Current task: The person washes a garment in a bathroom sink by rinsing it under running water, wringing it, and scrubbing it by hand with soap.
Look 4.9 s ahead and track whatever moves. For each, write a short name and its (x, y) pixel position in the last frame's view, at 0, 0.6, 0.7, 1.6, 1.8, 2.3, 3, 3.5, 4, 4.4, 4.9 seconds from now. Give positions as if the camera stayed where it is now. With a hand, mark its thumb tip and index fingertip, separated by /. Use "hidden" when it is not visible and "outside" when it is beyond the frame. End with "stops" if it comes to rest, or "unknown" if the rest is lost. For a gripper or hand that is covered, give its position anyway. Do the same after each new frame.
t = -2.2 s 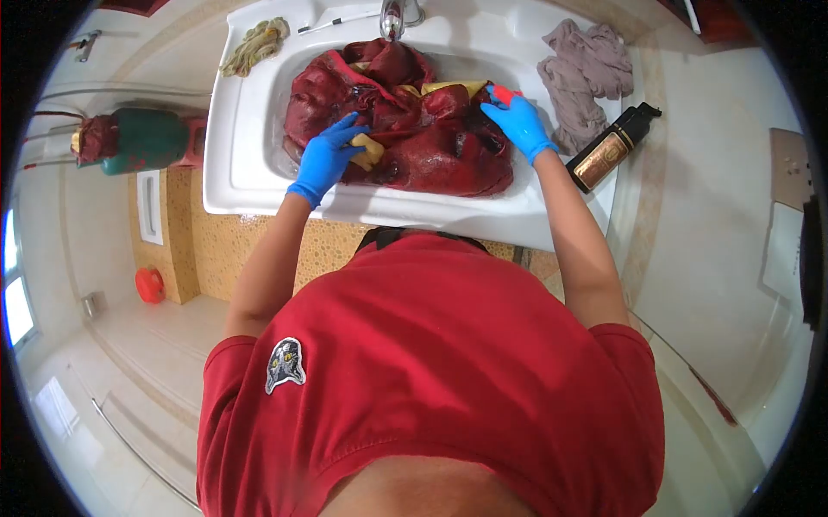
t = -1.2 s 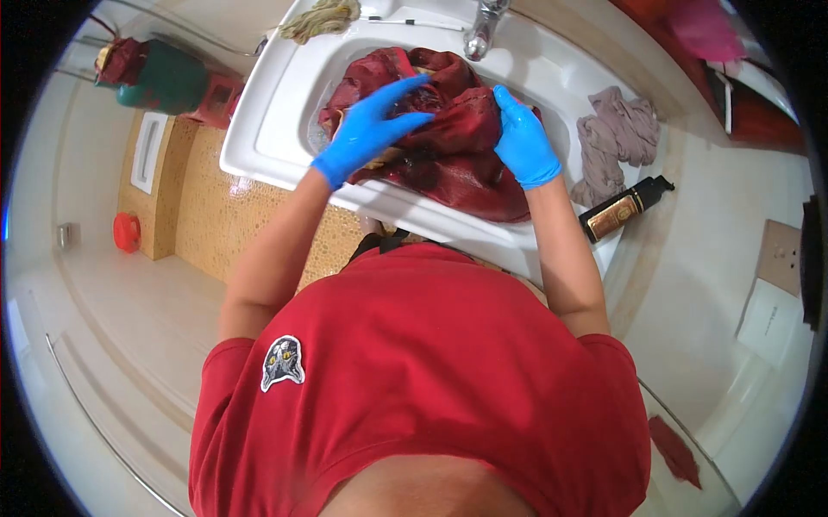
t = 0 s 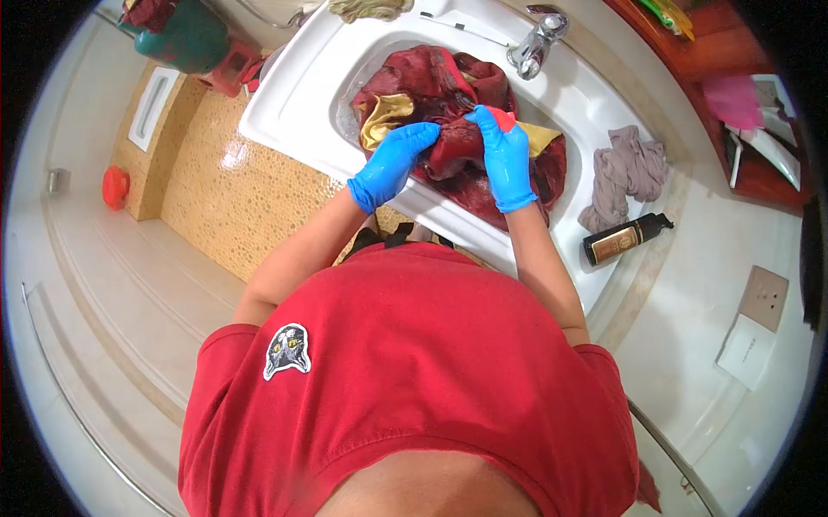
dark red garment with yellow trim: (450, 136) (447, 133) (447, 130) (469, 131) (470, 132) (508, 117) (469, 85) (506, 157) (478, 136) (477, 121) (473, 116)
left hand: (432, 128)/(446, 130) (436, 131)/(445, 139) (438, 136)/(446, 132) (436, 149)/(445, 126) (431, 144)/(438, 125) (438, 82)/(476, 41) (432, 2)/outside (383, 78)/(394, 61) (426, 158)/(447, 102) (430, 141)/(442, 120) (428, 138)/(434, 118)
right hand: (473, 114)/(471, 112) (485, 110)/(467, 125) (467, 131)/(462, 128) (493, 174)/(496, 162) (494, 169)/(494, 164) (682, 90)/(672, 73) unknown

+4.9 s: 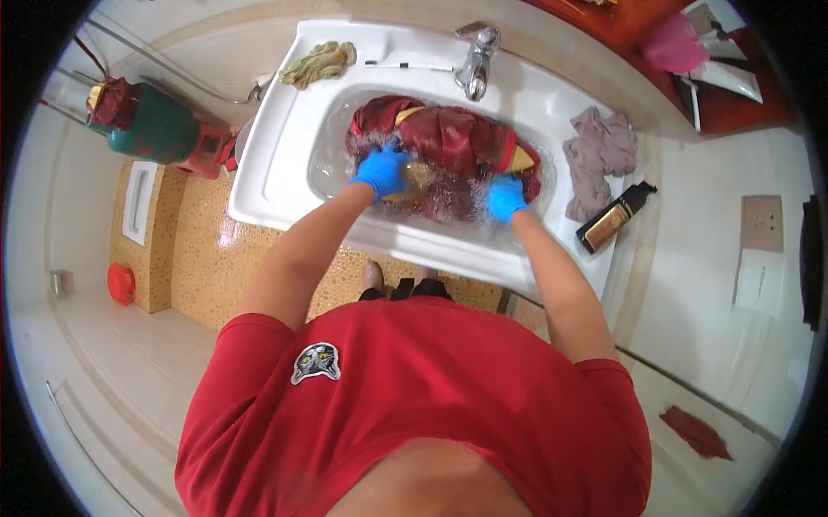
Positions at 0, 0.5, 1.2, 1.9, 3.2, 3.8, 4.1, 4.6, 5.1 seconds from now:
dark red garment with yellow trim: (440, 149) (451, 173) (447, 174) (435, 172) (520, 129) (475, 165) (445, 168) (446, 163) (451, 150)
left hand: (404, 181)/(405, 160) (428, 109)/(431, 94) (439, 168)/(477, 123) (439, 161)/(446, 147) (335, 211)/(336, 190) (423, 190)/(423, 128) (403, 194)/(419, 130) (404, 172)/(404, 166) (412, 185)/(418, 157)
right hand: (482, 191)/(486, 187) (577, 158)/(579, 136) (490, 185)/(489, 156) (473, 177)/(471, 175) unknown

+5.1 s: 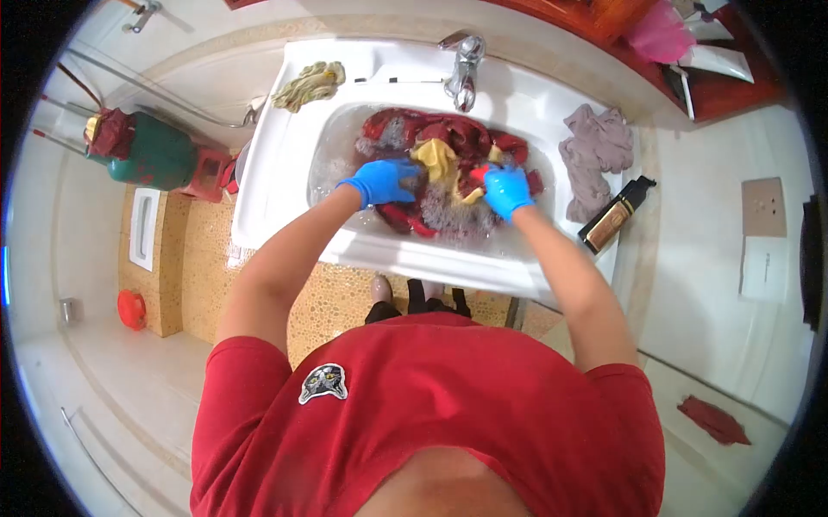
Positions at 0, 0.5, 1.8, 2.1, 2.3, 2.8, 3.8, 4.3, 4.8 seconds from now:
dark red garment with yellow trim: (446, 162) (501, 195) (326, 114) (232, 152) (222, 185) (144, 220) (344, 127) (350, 143) (295, 90)
left hand: (410, 200)/(414, 172) (441, 184)/(499, 217) unknown
right hand: (488, 186)/(486, 170) (728, 37)/(709, 17) (444, 154)/(455, 93) (314, 139)/(310, 131) (340, 112)/(345, 109) unknown

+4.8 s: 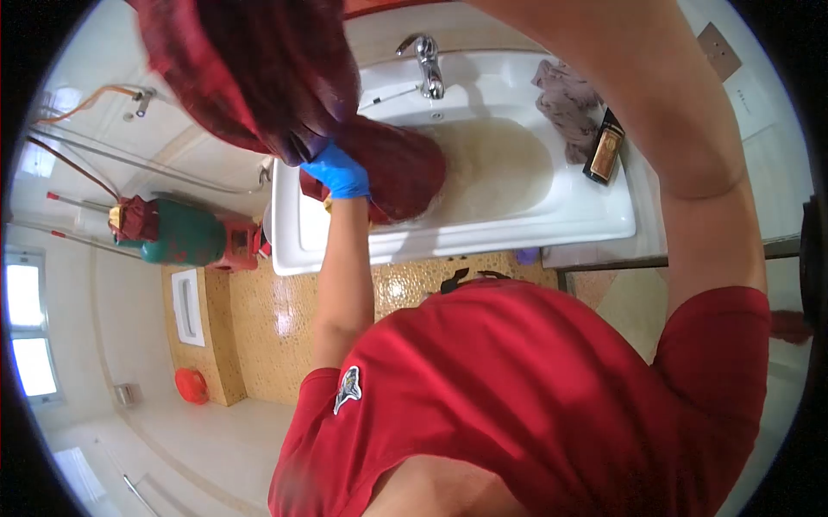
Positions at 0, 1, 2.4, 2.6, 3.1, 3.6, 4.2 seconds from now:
dark red garment with yellow trim: (298, 103) (296, 162) (181, 336) (182, 377) (252, 405) (276, 395) (263, 385)
left hand: (298, 142)/(297, 119) (209, 149)/(216, 131) (113, 381)/(106, 362) (133, 408)/(127, 384) (211, 429)/(207, 421) (249, 415)/(249, 414) (234, 409)/(238, 413)
right hand: outside (470, 205)/(464, 200) (441, 232)/(442, 216) (441, 231)/(443, 218) (432, 224)/(432, 213) (347, 232)/(352, 222) (443, 177)/(452, 172)

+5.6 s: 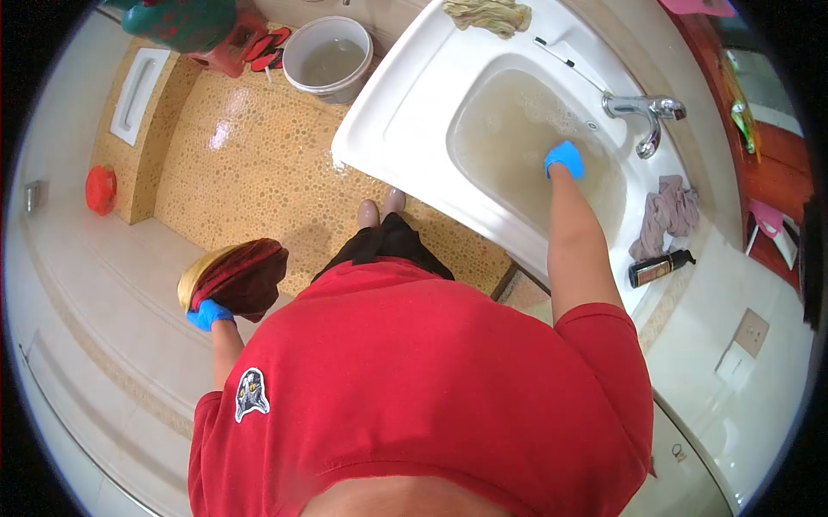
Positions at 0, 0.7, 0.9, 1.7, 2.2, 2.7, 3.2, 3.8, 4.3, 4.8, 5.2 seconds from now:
dark red garment with yellow trim: (237, 278) (245, 256) (246, 253) (224, 259) (128, 289) (577, 220) (428, 112) (441, 96) (453, 94) (469, 124) (438, 119)
left hand: (196, 293)/(193, 292) (201, 274)/(200, 273) (204, 268)/(201, 266) (175, 274)/(168, 269) unknown
right hand: (559, 151)/(561, 152) (548, 221)/(560, 211) (549, 239)/(562, 231) (561, 230)/(566, 225) (492, 248)/(441, 218) (658, 203)/(627, 137) (498, 125)/(479, 119) (467, 99)/(472, 101) (548, 69)/(519, 65) (458, 149)/(488, 118) (461, 64)/(448, 86)

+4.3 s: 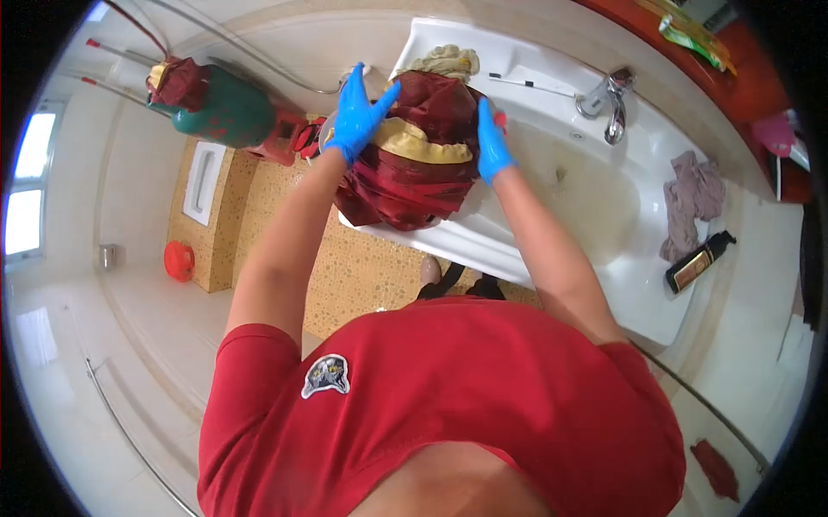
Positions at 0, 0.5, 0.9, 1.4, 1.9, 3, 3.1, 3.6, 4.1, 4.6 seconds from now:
dark red garment with yellow trim: (411, 153) (400, 174) (404, 177) (410, 189) (419, 155) (421, 157) (420, 153) (410, 196) (427, 161) (420, 194)
left hand: (397, 92)/(360, 66) (386, 226)/(371, 171) (409, 150)/(397, 146) (416, 153)/(399, 112) (428, 117)/(423, 113) (442, 118)/(428, 112) (451, 119)/(444, 91) (413, 220)/(406, 167) (446, 112)/(440, 96) (417, 225)/(410, 194)
right hand: (482, 100)/(468, 106) (391, 195)/(412, 164) (409, 127)/(415, 146) (421, 139)/(421, 136) (429, 103)/(438, 113) (443, 103)/(456, 113) (452, 101)/(467, 110) (408, 203)/(424, 181) (468, 112)/(478, 126) (418, 192)/(446, 170)

